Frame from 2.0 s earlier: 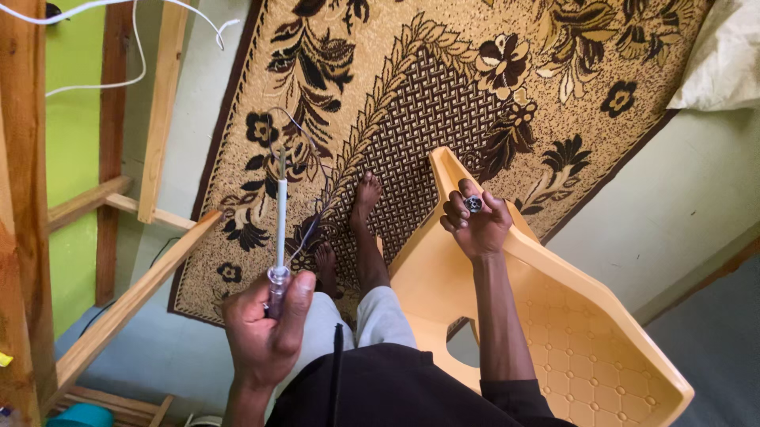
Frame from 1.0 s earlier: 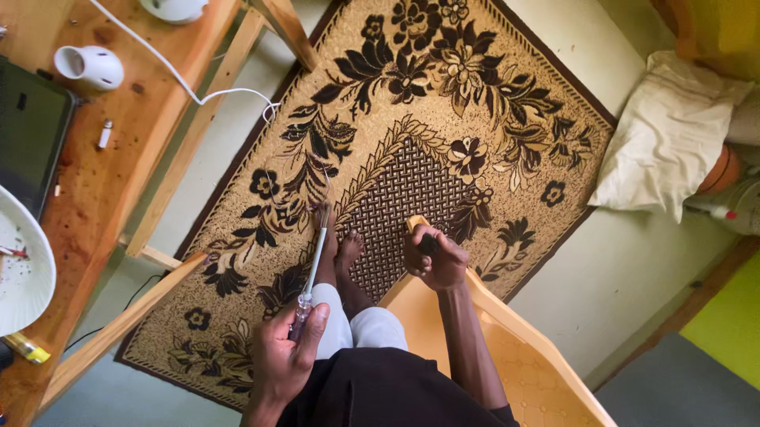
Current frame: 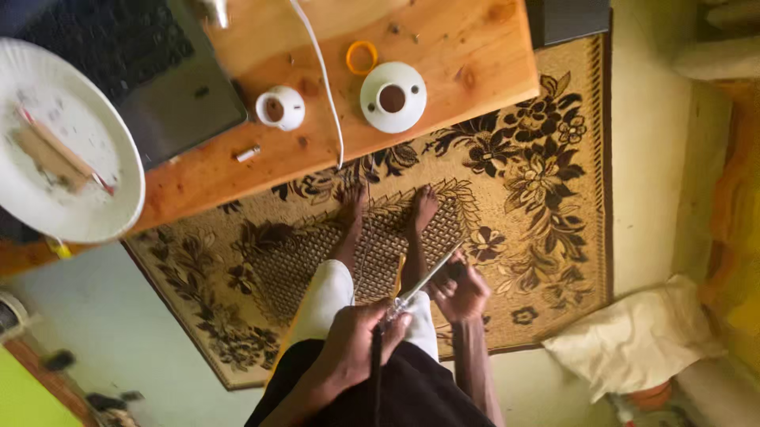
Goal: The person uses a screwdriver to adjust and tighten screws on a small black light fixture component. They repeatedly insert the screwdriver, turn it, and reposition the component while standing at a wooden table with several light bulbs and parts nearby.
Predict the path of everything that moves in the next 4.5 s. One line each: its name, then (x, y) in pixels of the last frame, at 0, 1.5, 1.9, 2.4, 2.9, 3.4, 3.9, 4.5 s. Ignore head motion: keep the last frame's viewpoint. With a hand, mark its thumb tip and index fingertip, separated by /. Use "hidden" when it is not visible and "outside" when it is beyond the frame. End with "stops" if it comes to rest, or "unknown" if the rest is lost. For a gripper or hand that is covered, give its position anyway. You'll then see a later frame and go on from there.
clear-handled tester screwdriver: (418, 288) (418, 303) (404, 299) (410, 293) (403, 299) (410, 297) (409, 315) (378, 324)
black lamp socket insert: (455, 270) (446, 277) (442, 286) hidden hidden hidden hidden hidden
thin blue and white wire: hidden (335, 202) (329, 201) (316, 207) (312, 213) (303, 213) (312, 233) (270, 262)
left hand: (405, 323)/(408, 319) (414, 329)/(414, 307) (410, 326)/(392, 298) (417, 327)/(398, 301) (405, 330)/(392, 304) (406, 330)/(395, 312) (401, 352)/(395, 336) (374, 366)/(368, 324)
right hand: (474, 268)/(455, 259) (450, 261)/(442, 274) (447, 268)/(443, 278) (446, 276)/(433, 279) (445, 285)/(422, 280) (451, 279)/(426, 275) (443, 300)/(417, 288) (415, 311)/(392, 299)

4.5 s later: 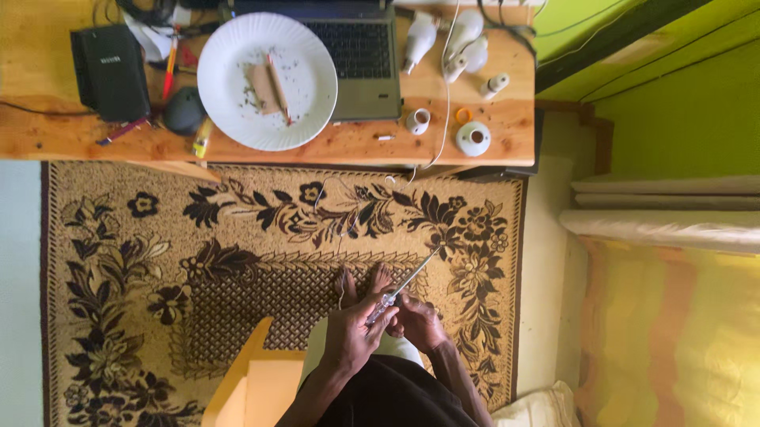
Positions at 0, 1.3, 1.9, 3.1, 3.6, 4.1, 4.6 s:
clear-handled tester screwdriver: (403, 286) (439, 121) (436, 85) (457, 141) (471, 118) (466, 124) (444, 137)
black lamp socket insert: hidden (457, 130) (449, 92) hidden hidden (514, 141) (511, 131)
round white lamp holder base: (473, 139) (484, 115) (532, 67) (516, 62) stops
left hand: (395, 311)/(395, 286) (449, 149)/(440, 141) (440, 109)/(434, 102) (448, 164)/(448, 157) (459, 144)/(459, 139) (460, 151)/(455, 149) (444, 159)/(434, 165)
right hand: (407, 297)/(385, 295) (459, 142)/(482, 121) (509, 91)/(537, 77) (465, 164)/(479, 151) (477, 152)/(491, 140) (490, 153)/(504, 142) (495, 141)/(512, 132)

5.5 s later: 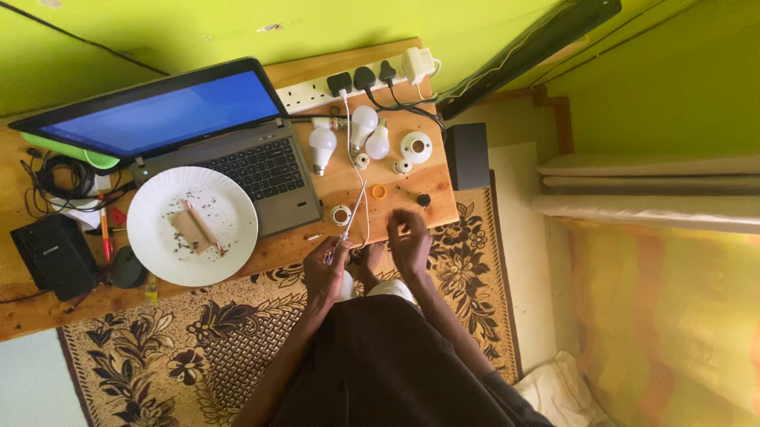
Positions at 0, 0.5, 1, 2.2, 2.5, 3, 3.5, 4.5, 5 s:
clear-handled tester screwdriver: (348, 227) (351, 224) (353, 206) (367, 197) (349, 200) (367, 193) (379, 199) (374, 191) (346, 183)
small white lamp holder shell: (403, 167) (404, 162) (386, 228) (385, 242) (389, 243) (395, 255) (391, 257) (393, 253) (395, 248)
left hand: (343, 244)/(349, 246) (349, 245)/(355, 248) (370, 230)/(358, 217) (370, 222)/(366, 247) (349, 213)/(356, 243) (356, 217)/(360, 244) (358, 220)/(373, 241) (357, 214)/(371, 239) (354, 221)/(367, 225)
right hand: (393, 218)/(396, 212) (395, 165)/(408, 153) (379, 233)/(380, 219) (379, 247)/(385, 241) (380, 252)/(388, 234) (394, 259)/(387, 246) (361, 262)/(369, 236) (369, 252)/(373, 223) (372, 247)/(377, 224)

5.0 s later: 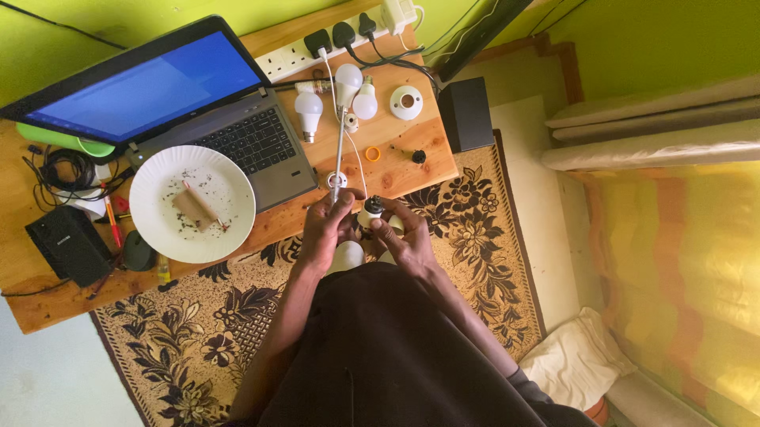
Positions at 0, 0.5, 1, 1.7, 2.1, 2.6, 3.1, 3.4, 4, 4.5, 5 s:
clear-handled tester screwdriver: (338, 160) (354, 173) (379, 177) (346, 153) (337, 145) (339, 149) (318, 157) (318, 160) (337, 144) (340, 145) (341, 150)
small white lamp holder shell: (395, 222) (381, 221) (386, 219) (370, 188) (383, 195) (391, 165) (371, 129) stops
black lamp socket insert: (374, 206) (379, 205) (373, 212) (362, 192) (356, 180) (349, 188) (338, 186) (332, 181) (353, 180) (359, 178) (359, 182)
left hand: (350, 198)/(365, 202) (371, 212)/(374, 190) (383, 226)/(376, 210) (360, 171)/(364, 185) (340, 165)/(353, 186) (331, 171)/(360, 183) (318, 181)/(344, 174) (314, 178)/(344, 177) (341, 176)/(363, 178) (341, 176)/(370, 178) (348, 180)/(370, 184)
right hand: (371, 222)/(376, 199) (392, 213)/(377, 219) (392, 198)/(379, 217) (363, 201)/(379, 181) (365, 195)/(372, 174) (386, 171)/(382, 163) (371, 136)/(376, 117) (374, 137)/(381, 123) (359, 199)/(361, 178) (361, 197)/(365, 180) (366, 193)/(364, 178)

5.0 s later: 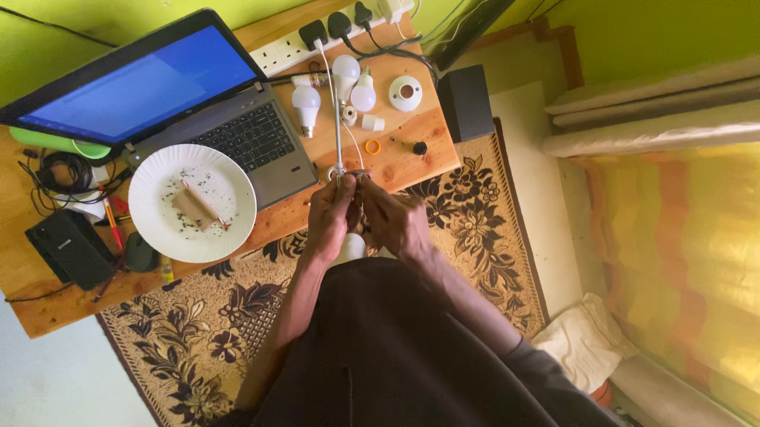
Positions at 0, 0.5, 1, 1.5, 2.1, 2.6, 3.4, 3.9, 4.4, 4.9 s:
clear-handled tester screwdriver: (338, 147) (345, 140) (356, 142) (352, 138) (357, 140) (373, 154) (378, 150) (361, 155) (359, 208) (355, 282)
black lamp socket insert: (359, 179) (364, 175) (374, 174) (371, 172) (374, 173) (382, 186) (406, 178) (416, 160) (423, 169) (439, 171)
thin blue and white wire: hidden hidden hidden hidden hidden hidden hidden hidden (377, 304) (414, 293)
left hand: (348, 178)/(370, 180) (357, 174)/(376, 175) (372, 177)/(383, 169) (370, 177)/(382, 171) (375, 175)/(386, 174) (384, 193)/(386, 192) (394, 189)/(391, 168) (380, 194)/(381, 179) (380, 248)/(381, 227) (364, 257)/(361, 238)
right hand: (366, 190)/(363, 174) (374, 189)/(376, 177) (383, 187)/(383, 176) (384, 190)/(383, 178) (389, 192)/(389, 171) (390, 201)/(385, 179) (421, 179)/(408, 175) (428, 166)/(417, 156) (435, 169)/(425, 157) (452, 169)/(443, 159)

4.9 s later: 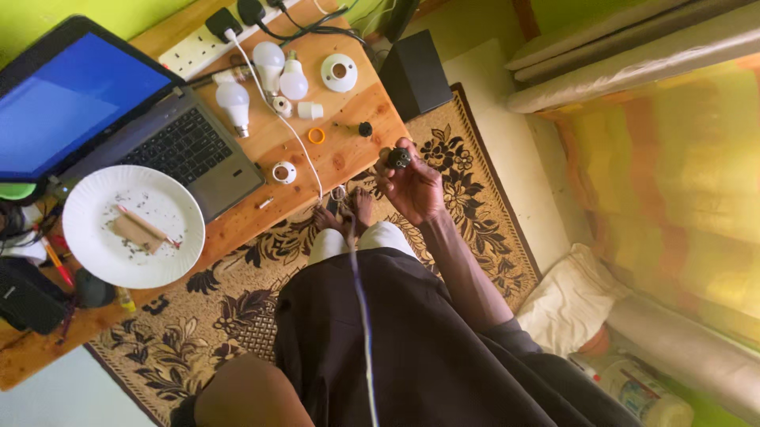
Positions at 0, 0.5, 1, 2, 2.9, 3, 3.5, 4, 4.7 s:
clear-handled tester screwdriver: (308, 300) (309, 425) (330, 142) (324, 166) (356, 163) (365, 170) (366, 162) (333, 145) (371, 160)
black lamp socket insert: (399, 158) (403, 158) (410, 191) hidden (384, 238) (389, 238) (400, 235) (405, 227) (411, 226)
thin blue and white wire: (362, 308) (378, 287) (379, 187) (358, 212) (375, 200) (380, 199) (380, 201) (374, 199) (389, 191)
left hand: (299, 279)/(296, 256) (360, 252)/(348, 235) (345, 180)/(358, 173) (337, 186)/(363, 165) (364, 204)/(379, 200) (366, 205)/(380, 203) (376, 202)/(390, 209) (356, 184)/(370, 184) (381, 202)/(390, 212)
right hand: (412, 153)/(401, 144) (418, 152)/(407, 148) (403, 164)/(394, 170) (367, 221)/(364, 212) (375, 205)/(362, 230) (378, 206)/(366, 230) (388, 206)/(376, 223) (408, 198)/(385, 198) (405, 193)/(393, 181)

